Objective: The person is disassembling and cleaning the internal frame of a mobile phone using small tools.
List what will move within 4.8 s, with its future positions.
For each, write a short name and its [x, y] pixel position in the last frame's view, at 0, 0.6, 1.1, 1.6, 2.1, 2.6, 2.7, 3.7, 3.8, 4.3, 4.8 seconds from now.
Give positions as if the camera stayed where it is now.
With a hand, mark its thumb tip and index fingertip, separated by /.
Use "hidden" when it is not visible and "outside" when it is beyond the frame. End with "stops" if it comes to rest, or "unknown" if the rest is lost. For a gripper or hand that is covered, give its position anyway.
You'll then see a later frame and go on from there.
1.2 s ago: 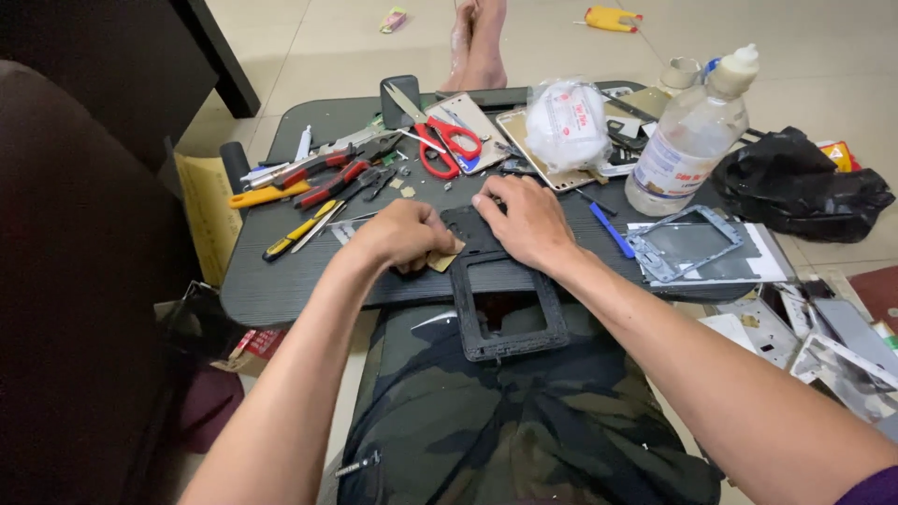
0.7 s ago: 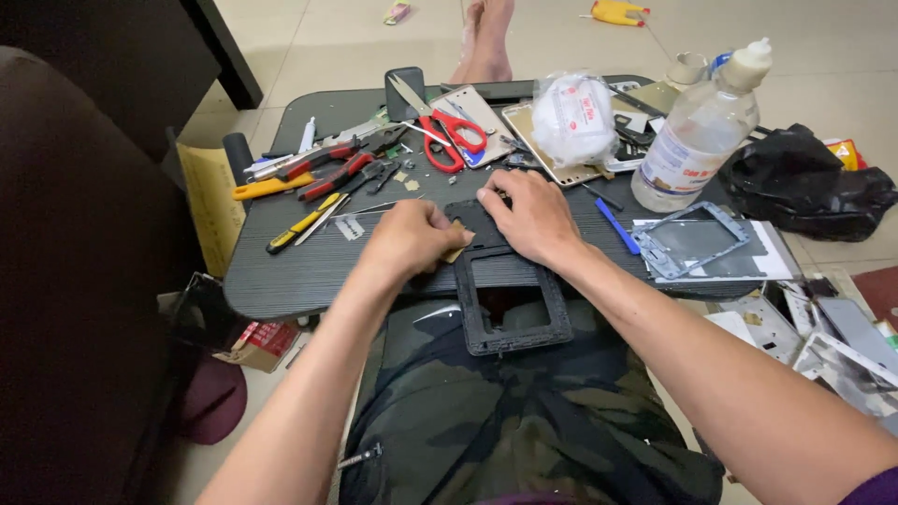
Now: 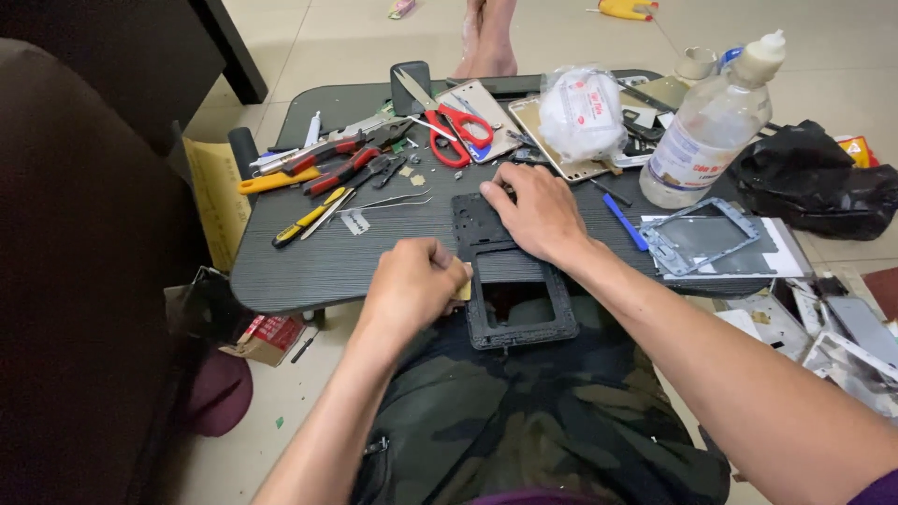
small yellowish sandpaper piece: [463, 288] [463, 277] [463, 267] [464, 275] [460, 269] [454, 267] [452, 249] [454, 268] [453, 273] [455, 250] [460, 234]
left hand: [459, 276]/[454, 280] [461, 253]/[451, 248] [461, 273]/[460, 262] [490, 310]/[462, 272] [500, 313]/[465, 274] [497, 300]/[465, 268] [493, 280]/[462, 253] [496, 308]/[464, 274] [497, 309]/[465, 275] [498, 280]/[466, 252] [497, 279]/[461, 240]
right hand: [485, 185]/[497, 198] [489, 177]/[504, 187] [489, 174]/[504, 187] [489, 177]/[507, 187] [487, 175]/[504, 185] [468, 188]/[504, 184] [467, 189]/[504, 186] [470, 188]/[503, 182] [470, 189]/[502, 182] stops

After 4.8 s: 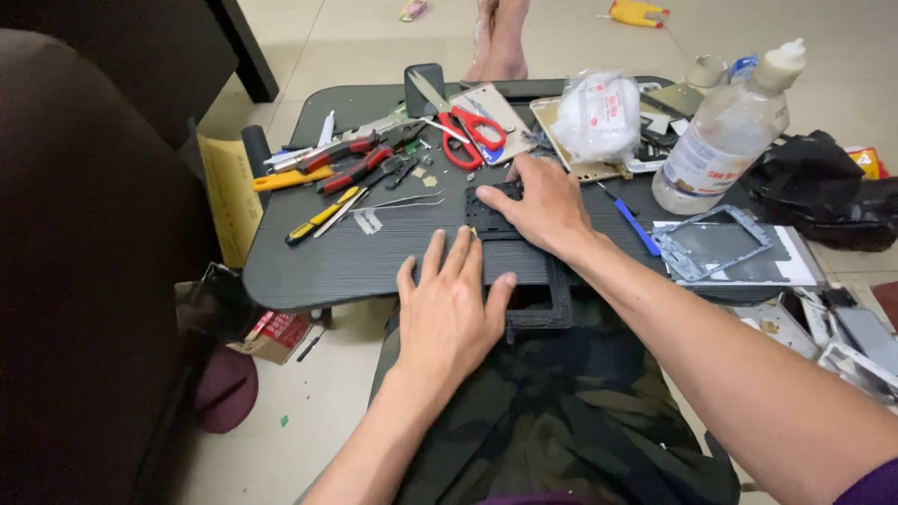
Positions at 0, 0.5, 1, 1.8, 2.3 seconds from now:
small yellowish sandpaper piece: [471, 234] [473, 241] [475, 264] [475, 261] [471, 269]
left hand: [508, 279]/[472, 240] [508, 289]/[474, 247] [515, 316]/[477, 273] [522, 305]/[476, 268] [511, 308]/[469, 267]

